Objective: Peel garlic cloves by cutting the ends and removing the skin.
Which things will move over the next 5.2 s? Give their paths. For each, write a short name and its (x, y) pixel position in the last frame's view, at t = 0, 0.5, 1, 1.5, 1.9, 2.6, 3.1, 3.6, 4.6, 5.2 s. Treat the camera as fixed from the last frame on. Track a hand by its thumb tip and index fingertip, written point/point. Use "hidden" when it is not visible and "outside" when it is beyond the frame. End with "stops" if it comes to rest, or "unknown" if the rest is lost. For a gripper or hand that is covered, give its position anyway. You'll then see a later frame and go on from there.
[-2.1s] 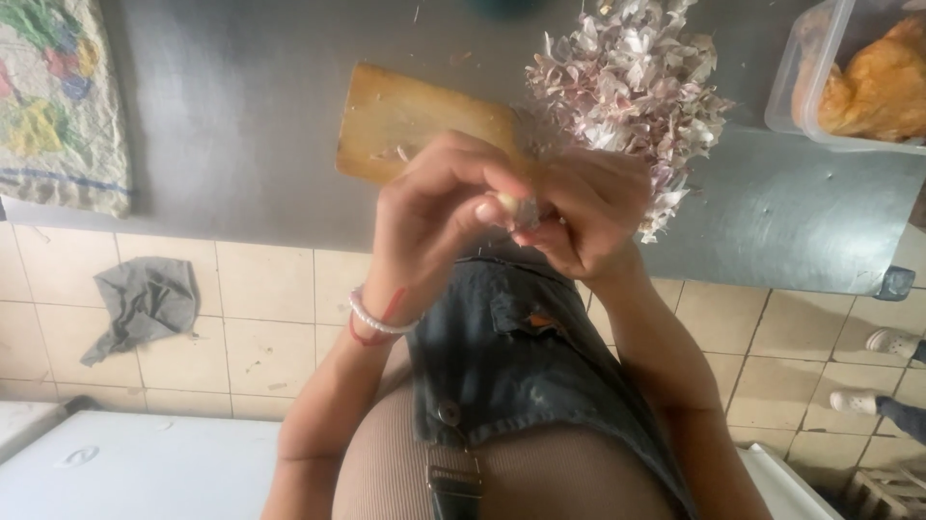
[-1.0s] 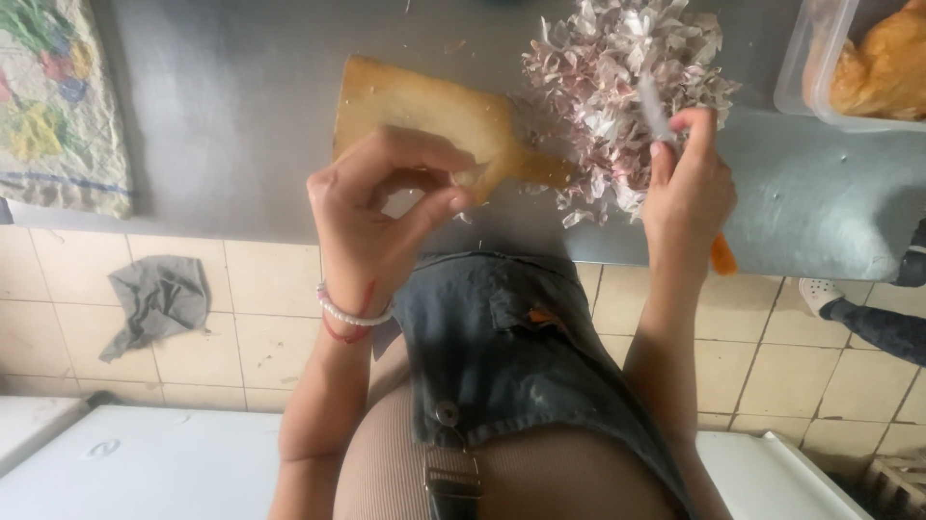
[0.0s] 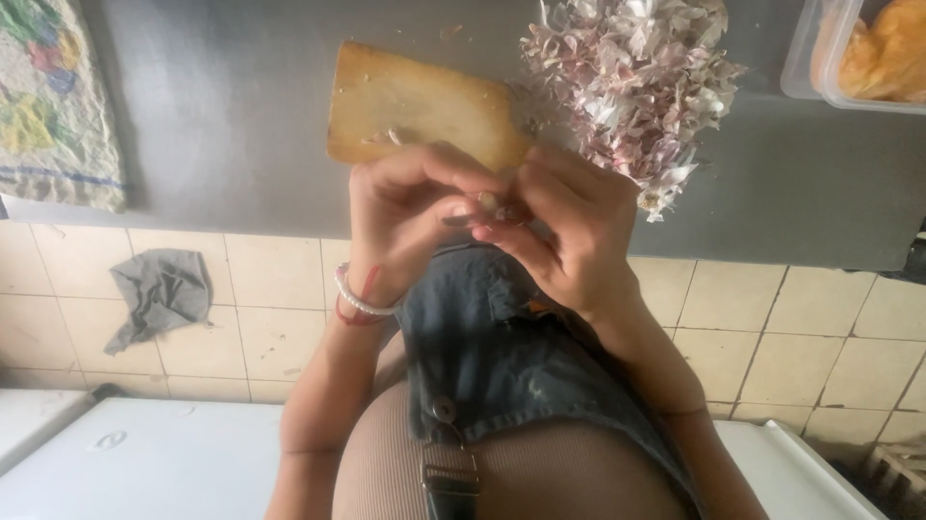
orange-handled paring knife: (524, 215) (566, 226) (523, 203) (518, 180) (523, 198) (561, 166) (525, 190) (539, 181) (637, 120) (528, 167)
garlic clove: (489, 202) (517, 211) (503, 189) (506, 184) (504, 203) (498, 181) (493, 181) (514, 178) (453, 144) (488, 156)
left hand: (487, 215)/(490, 187) (516, 208)/(526, 190) (506, 193)/(508, 174) (494, 189)/(509, 189) (492, 175)/(516, 220) (469, 173)/(503, 170) (463, 176)/(492, 170) (498, 175)/(525, 179) (445, 155)/(455, 121) (485, 173)/(482, 145)
right hand: (464, 216)/(498, 209) (532, 180)/(564, 221) (469, 204)/(531, 202) (500, 197)/(519, 206) (496, 229)/(530, 210) (554, 196)/(541, 209) (484, 206)/(520, 192) (517, 204)/(540, 192) (616, 117)/(615, 128) (480, 179)/(524, 176)

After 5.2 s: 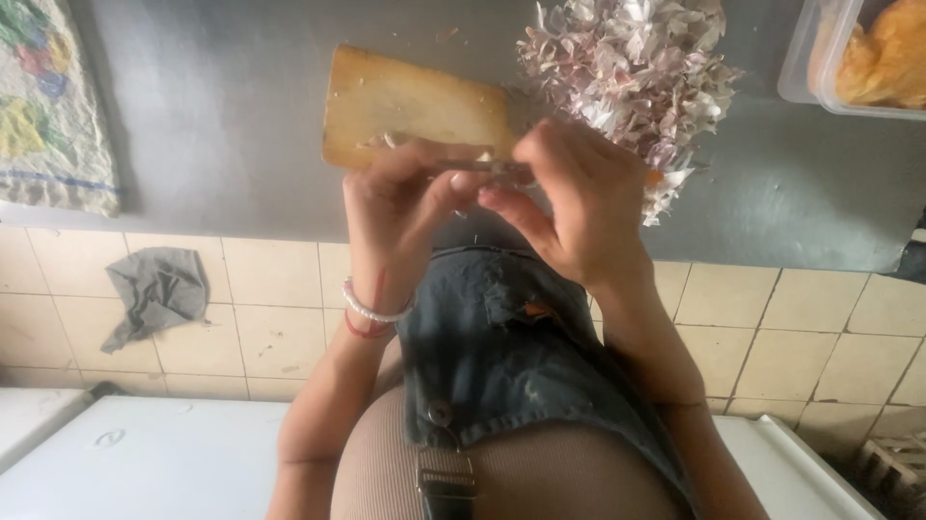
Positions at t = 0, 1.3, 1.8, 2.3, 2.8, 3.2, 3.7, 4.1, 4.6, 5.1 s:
orange-handled paring knife: (524, 170) (554, 143) (553, 190) (573, 193) (576, 213) (607, 181) (533, 168) (534, 179) stops
garlic clove: (483, 160) (465, 144) (486, 167) (489, 162) (496, 155) (481, 146) (498, 172) stops
left hand: (480, 178)/(477, 149) (460, 157)/(460, 121) (494, 185)/(487, 155) (495, 176)/(489, 151) (495, 163)/(496, 142) (477, 157)/(479, 134) (497, 180)/(497, 153) stops
right hand: (475, 183)/(519, 179) (499, 160)/(508, 134) (501, 166)/(504, 177) (500, 185)/(505, 188) (511, 190)/(509, 192) (557, 163)/(565, 121) (485, 167)/(517, 155) (493, 182)/(534, 181) (486, 174)/(534, 191) (489, 169)/(534, 185)

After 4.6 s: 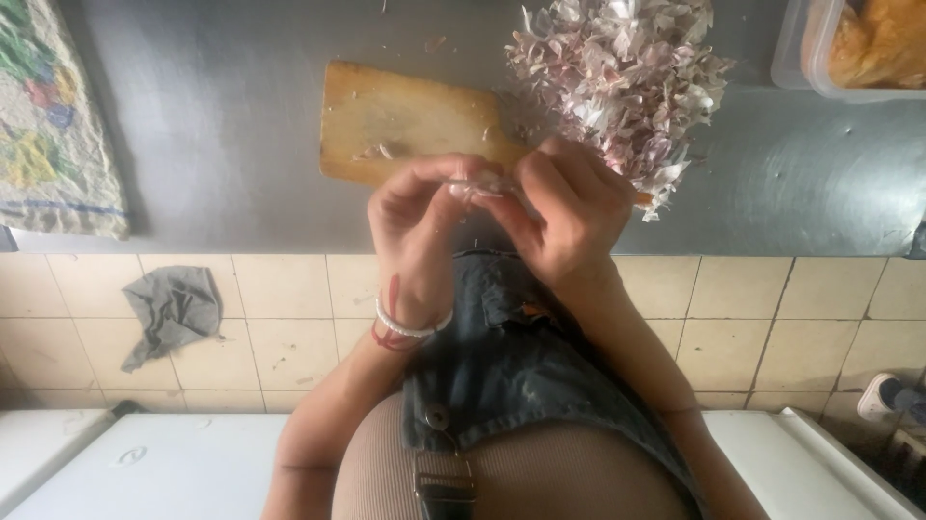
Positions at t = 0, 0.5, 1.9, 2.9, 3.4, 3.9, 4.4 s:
orange-handled paring knife: (518, 188) (520, 185) (518, 197) (623, 98) (616, 91) (491, 162) (504, 210)
garlic clove: (485, 188) (485, 182) (491, 188) (427, 146) (437, 134) (451, 174) (432, 165)
left hand: (473, 188)/(475, 166) (476, 190)/(472, 164) (474, 189)/(480, 179) (421, 153)/(427, 128) (448, 154)/(436, 112) (464, 189)/(441, 125) (434, 178)/(436, 144)
right hand: (469, 179)/(520, 193) (472, 175)/(519, 188) (478, 201)/(531, 206) (609, 101)/(605, 104) (594, 120)/(593, 126) (447, 177)/(489, 180) (461, 220)/(476, 191)

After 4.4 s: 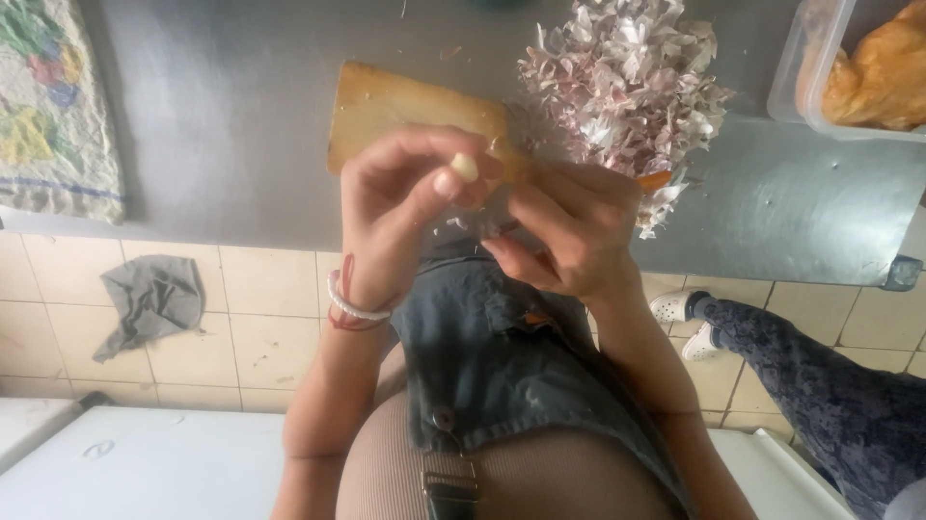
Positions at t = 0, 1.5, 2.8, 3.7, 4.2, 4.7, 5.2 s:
orange-handled paring knife: (524, 217) (518, 174) (645, 138) (658, 183) (554, 190) (531, 213) (524, 178)
garlic clove: (464, 168) (491, 170) (454, 116) (371, 20) hidden hidden hidden
left hand: (465, 180)/(470, 148) (477, 181)/(467, 158) (434, 119)/(435, 118) (398, 25)/(400, 10) (377, 165)/(373, 159) (459, 170)/(456, 167) (467, 184)/(462, 177)
right hand: (483, 223)/(497, 198) (472, 170)/(515, 180) (617, 140)/(624, 164) (643, 205)/(649, 184) (560, 207)/(560, 177) (530, 226)/(517, 187) (523, 206)/(520, 157)

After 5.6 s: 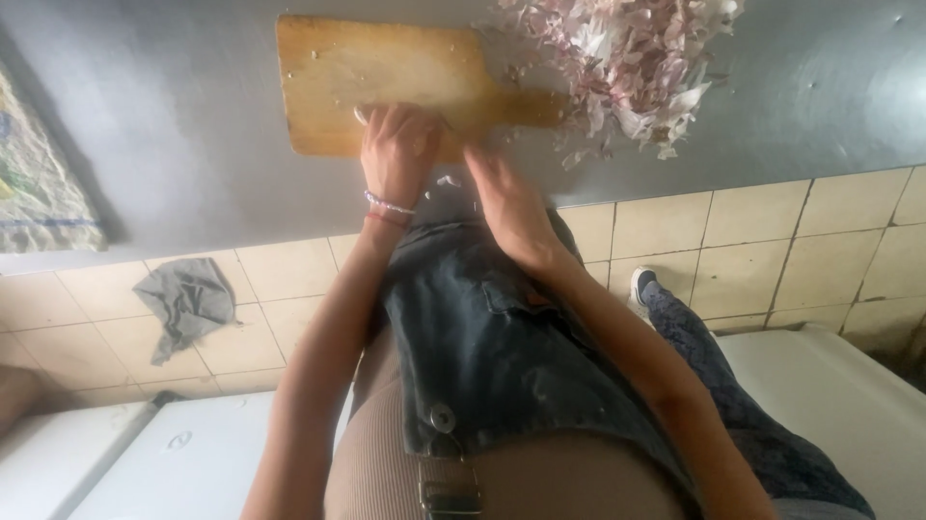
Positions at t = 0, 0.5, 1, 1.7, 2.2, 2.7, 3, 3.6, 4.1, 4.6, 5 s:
orange-handled paring knife: (469, 147) (465, 151) (470, 152) (476, 154) (457, 136) (452, 128) (499, 79) (590, 107) (511, 125) (522, 143) (525, 172)
garlic clove: hidden hidden hidden hidden hidden (397, 40) (424, 38) (436, 69) (455, 145) (443, 164) (448, 198)
left hand: (442, 125)/(435, 125) (435, 114)/(441, 117) (443, 119)/(443, 115) (441, 111)/(437, 115) (437, 110)/(430, 116) (404, 49)/(413, 45) (426, 49)/(424, 32) (437, 73)/(428, 45) (461, 136)/(461, 97) (462, 156)/(464, 125) (460, 187)/(459, 168)
right hand: (488, 189)/(461, 153) (473, 183)/(471, 143) (478, 194)/(467, 136) (475, 177)/(469, 145) (465, 162)/(452, 116) (473, 160)/(448, 107) (529, 124)/(507, 78) (599, 124)/(585, 112) (476, 137)/(505, 127) (474, 147)/(531, 153) (495, 216)/(542, 171)

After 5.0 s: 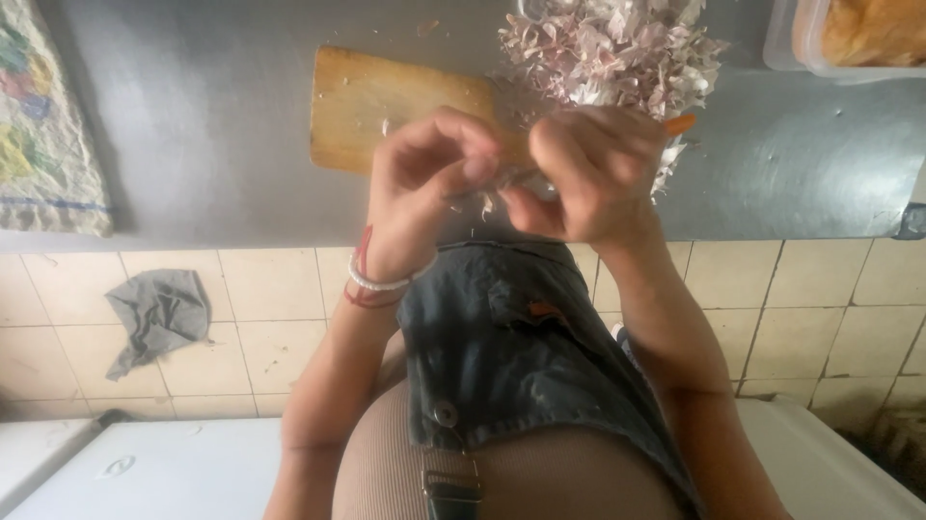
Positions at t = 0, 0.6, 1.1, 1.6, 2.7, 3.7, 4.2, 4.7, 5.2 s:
orange-handled paring knife: (538, 172) (523, 139) (496, 154) (501, 190) (515, 205) (628, 114) (501, 146) (517, 182) (506, 160)
garlic clove: (489, 159) (466, 130) (484, 157) (483, 197) (505, 202) (457, 131) (474, 150) (465, 142) (471, 162)
left hand: (488, 169)/(491, 152) (474, 144)/(463, 117) (484, 158)/(483, 134) (495, 209)/(478, 191) (508, 205)/(504, 184) (456, 153)/(443, 131) (468, 167)/(454, 149) (455, 158)/(446, 145) (465, 176)/(442, 156)
right hand: (511, 203)/(550, 176) (488, 182)/(504, 168) (483, 160)/(497, 157) (479, 205)/(484, 212) (487, 221)/(499, 199) (595, 130)/(612, 118) (470, 148)/(506, 150) (481, 186)/(520, 192) (465, 162)/(510, 154)

